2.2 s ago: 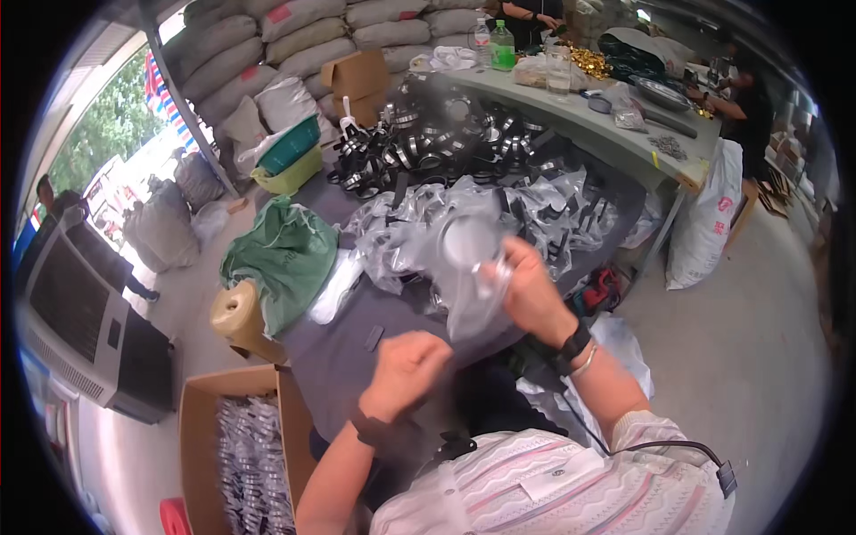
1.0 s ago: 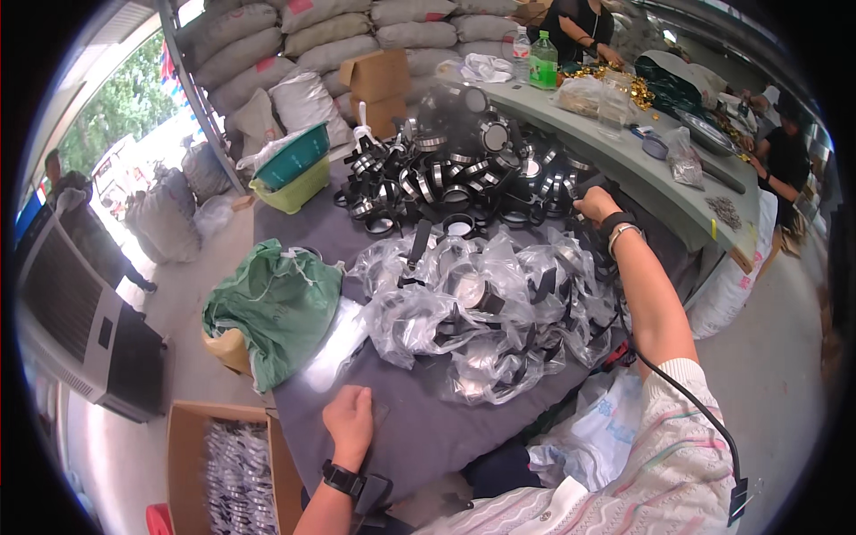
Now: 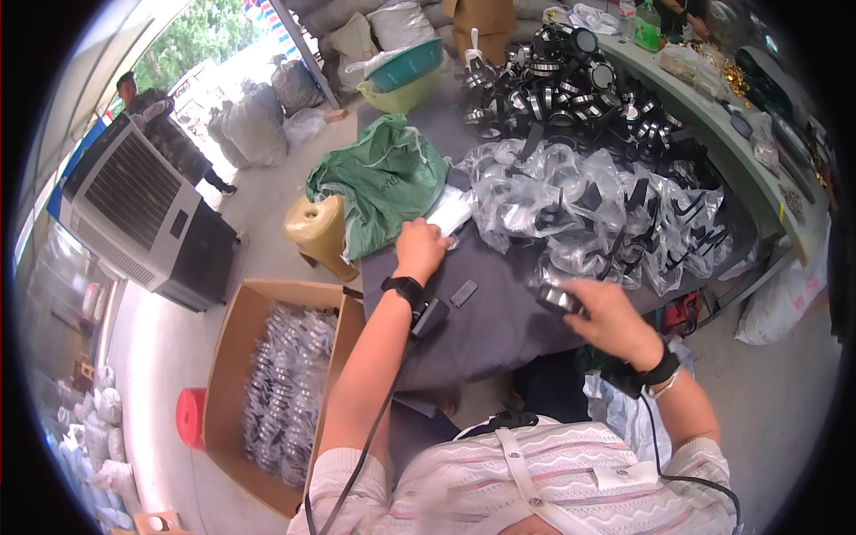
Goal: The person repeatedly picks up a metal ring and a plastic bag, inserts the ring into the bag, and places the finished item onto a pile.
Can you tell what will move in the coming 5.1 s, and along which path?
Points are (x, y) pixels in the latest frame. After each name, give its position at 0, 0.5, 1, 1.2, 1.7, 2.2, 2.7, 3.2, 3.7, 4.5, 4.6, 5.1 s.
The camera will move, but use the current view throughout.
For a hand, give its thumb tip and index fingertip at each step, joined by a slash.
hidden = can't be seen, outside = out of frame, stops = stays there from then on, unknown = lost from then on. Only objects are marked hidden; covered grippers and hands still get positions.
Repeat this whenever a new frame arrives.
metal ring with black handle: (559, 298) (544, 325) (545, 323) (547, 320) (544, 293) (494, 284) (522, 274) (674, 122) hidden hidden hidden hidden
clear plastic bag: (448, 214) (438, 211) (443, 215) (445, 213) (435, 219) (477, 285) (521, 271) (673, 132) hidden hidden hidden hidden
metal ring with black handle: hidden hidden hidden hidden hidden hidden hidden hidden hidden (615, 119) (608, 116) (625, 83)
left hand: (443, 236)/(435, 232) (430, 228)/(422, 229) (425, 225)/(419, 226) (422, 218)/(416, 218) (415, 232)/(410, 234) (488, 283)/(492, 281) (535, 330)/(536, 332) (478, 285)/(478, 289) (486, 299)/(486, 299) (458, 267)/(458, 268) (428, 238)/(426, 237) (437, 240)/(436, 238)
right hand: (571, 318)/(564, 294) (566, 335)/(557, 324) (564, 335)/(563, 329) (565, 336)/(564, 329) (543, 326)/(545, 314) (501, 317)/(492, 295) (525, 305)/(538, 271) (678, 149)/(681, 136) (639, 159)/(635, 158) (614, 139)/(613, 131) (613, 133)/(609, 114) (633, 107)/(634, 89)

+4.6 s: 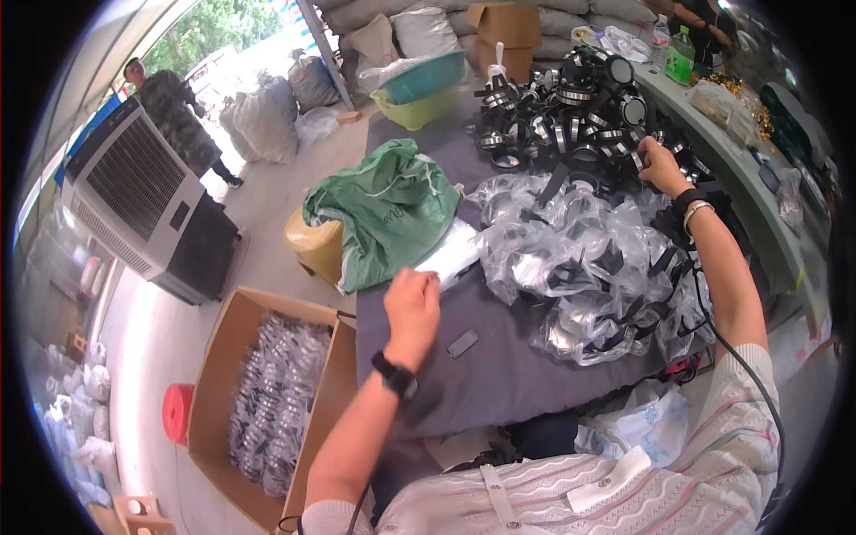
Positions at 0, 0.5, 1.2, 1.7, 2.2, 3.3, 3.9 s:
metal ring with black handle: (641, 158) (670, 132) (521, 385) (530, 380) (528, 355) (588, 302) (558, 229)
clear plastic bag: hidden (458, 246) (454, 247) (455, 250) (459, 257) (582, 326) (553, 230)
left hand: (435, 281)/(434, 279) (446, 277)/(445, 275) (433, 261)/(432, 259) (432, 255)/(433, 255) (436, 254)/(433, 263) (539, 409)/(532, 404) (444, 274)/(440, 276)
right hand: (643, 177)/(642, 156) (674, 160)/(679, 140) (537, 406)/(538, 399) (550, 401)/(551, 395) (525, 392)/(522, 360) (589, 340)/(588, 321) (580, 261)/(578, 256)

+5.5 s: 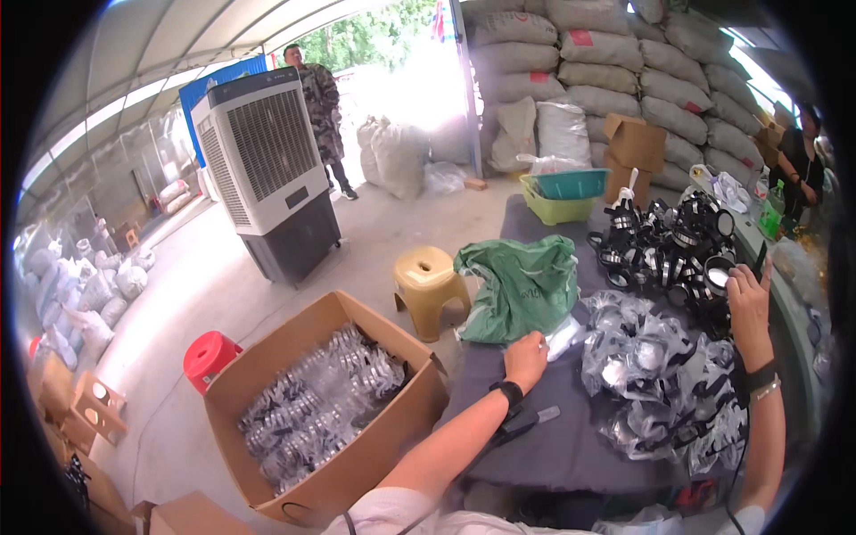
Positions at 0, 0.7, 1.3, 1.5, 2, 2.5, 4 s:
metal ring with black handle: (720, 274) (701, 441) (611, 420) (596, 412) (585, 422) (603, 419) (649, 349)
clear plastic bag: (562, 337) (564, 338) (567, 347) (577, 410) (582, 414) (589, 421) (654, 339)
left hand: (548, 344)/(544, 344) (546, 331)/(543, 328) (559, 345)/(550, 352) (586, 405)/(588, 399) (581, 389)/(579, 392) (588, 483)/(587, 482) (568, 427)/(567, 424)
right hand: (733, 290)/(733, 286) (699, 466)/(702, 453) (603, 453)/(605, 428) (593, 444)/(590, 417) (583, 451)/(589, 439) (601, 441)/(601, 432) (657, 358)/(659, 352)

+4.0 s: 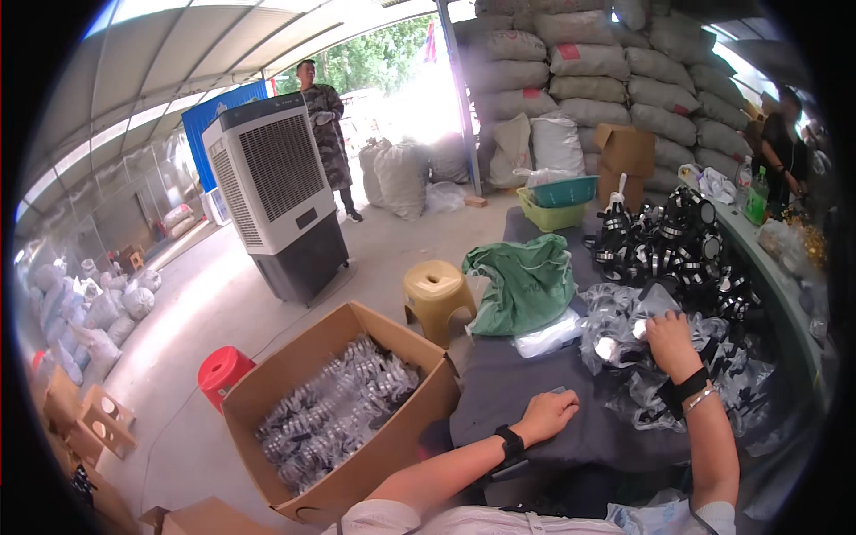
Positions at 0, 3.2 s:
left hand: (576, 406)/(575, 404) (456, 383)/(463, 374)

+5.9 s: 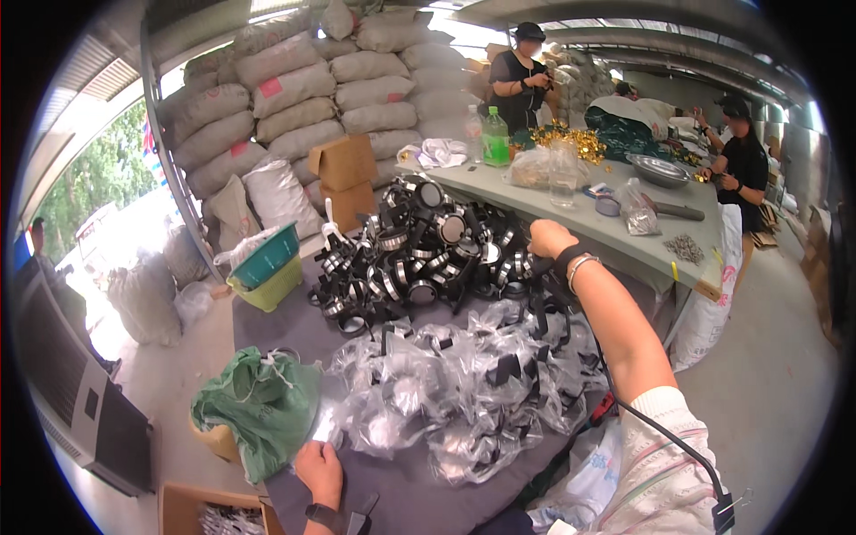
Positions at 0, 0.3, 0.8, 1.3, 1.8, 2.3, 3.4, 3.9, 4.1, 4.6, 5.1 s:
metal ring with black handle: hidden hidden hidden (517, 245) (501, 274) (472, 306) (427, 496) (427, 496) (427, 496) (417, 493) (385, 518)
clear plastic bag: hidden hidden hidden hidden hidden (329, 423) (338, 420) (329, 422) (331, 427) (321, 435) (370, 517)
left hand: (329, 446)/(325, 451) (328, 457)/(325, 464) (335, 446)/(333, 452) (336, 447)/(334, 452) (336, 445)/(335, 449) (329, 441)/(328, 445) (330, 436)/(328, 436) (317, 430)/(317, 431) (319, 438)/(319, 438) (299, 437)/(298, 436) (368, 493)/(365, 495)
right hand: (533, 248)/(539, 241) (518, 251)/(525, 238) (525, 242)/(533, 236) (523, 247)/(529, 234) (506, 280)/(500, 265) (477, 315)/(470, 281) outside/(444, 492) (462, 505)/(454, 490) (464, 509)/(458, 487) (441, 503)/(439, 496) outside/(385, 531)

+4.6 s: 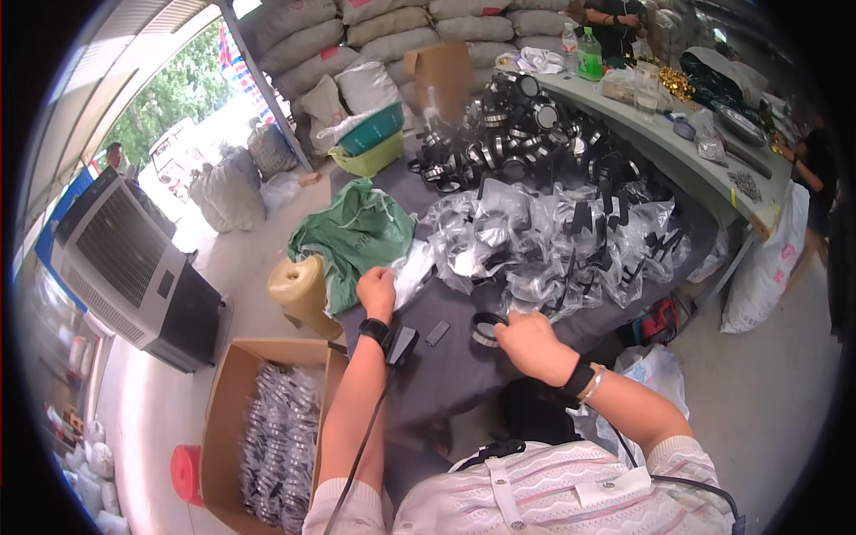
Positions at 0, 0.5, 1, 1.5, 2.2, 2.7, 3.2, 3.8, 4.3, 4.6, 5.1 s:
metal ring with black handle: (488, 330) (464, 322) (495, 342) (499, 326) (502, 324) (539, 287) (555, 203) hidden hidden hidden hidden
clear plastic bag: (411, 273) (447, 329) (486, 349) (480, 314) (497, 329) (535, 299) (545, 207) hidden hidden hidden hidden
metal ring with black handle: hidden hidden hidden hidden hidden hidden hidden hidden (606, 172) (581, 162) (510, 177)
left hand: (390, 272)/(389, 272) (452, 304)/(449, 305) (476, 311)/(474, 319) (510, 344)/(503, 346) (529, 382)/(521, 382) (526, 381)/(524, 378) (504, 368)/(501, 368) (505, 371)/(501, 371) (514, 368)/(510, 369) (512, 370)/(507, 370) (484, 335)/(485, 323)
right hand: (507, 344)/(507, 336) (473, 354)/(461, 334) (501, 373)/(511, 358) (500, 354)/(510, 342) (514, 342)/(508, 337) (546, 310)/(542, 299) (571, 205)/(572, 205) (621, 144)/(612, 137) (622, 166)/(616, 164) (616, 141)/(612, 137) (585, 174)/(578, 167)

